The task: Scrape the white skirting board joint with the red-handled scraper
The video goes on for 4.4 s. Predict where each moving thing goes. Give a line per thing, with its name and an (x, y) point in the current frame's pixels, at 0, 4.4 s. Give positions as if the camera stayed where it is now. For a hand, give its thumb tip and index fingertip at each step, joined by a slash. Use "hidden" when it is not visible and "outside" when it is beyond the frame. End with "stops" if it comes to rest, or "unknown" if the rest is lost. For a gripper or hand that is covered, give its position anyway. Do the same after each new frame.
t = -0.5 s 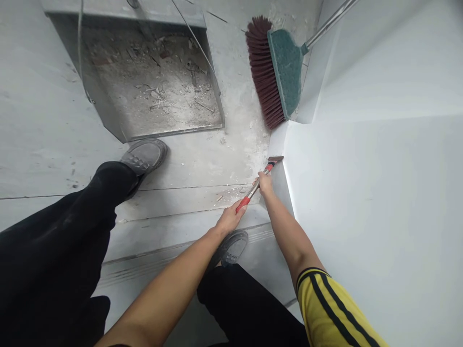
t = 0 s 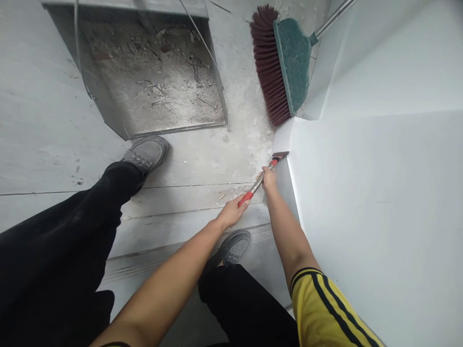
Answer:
red-handled scraper: (260, 179) (256, 158)
left hand: (249, 201)/(248, 195) (243, 171)/(241, 169)
right hand: (263, 167)/(264, 169) (264, 146)/(265, 149)

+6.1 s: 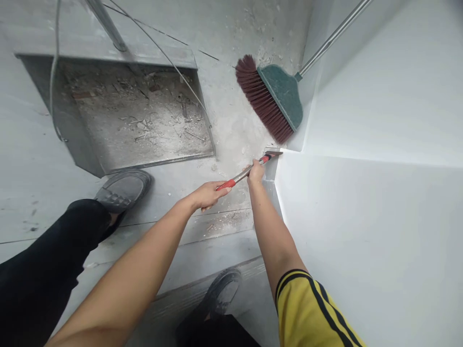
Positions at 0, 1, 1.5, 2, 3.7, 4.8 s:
red-handled scraper: (247, 173) (252, 179) (250, 192) (247, 207) (244, 215) (246, 215)
left hand: (231, 191)/(228, 185) (239, 204)/(237, 197) (240, 210)/(239, 204) (234, 227)/(234, 221) (232, 239)/(232, 233) (233, 243)/(233, 239)
right hand: (253, 161)/(252, 163) (257, 167)/(257, 170) (253, 179)/(254, 181) (250, 190)/(251, 193) (250, 201)/(250, 204) (250, 205)/(249, 207)

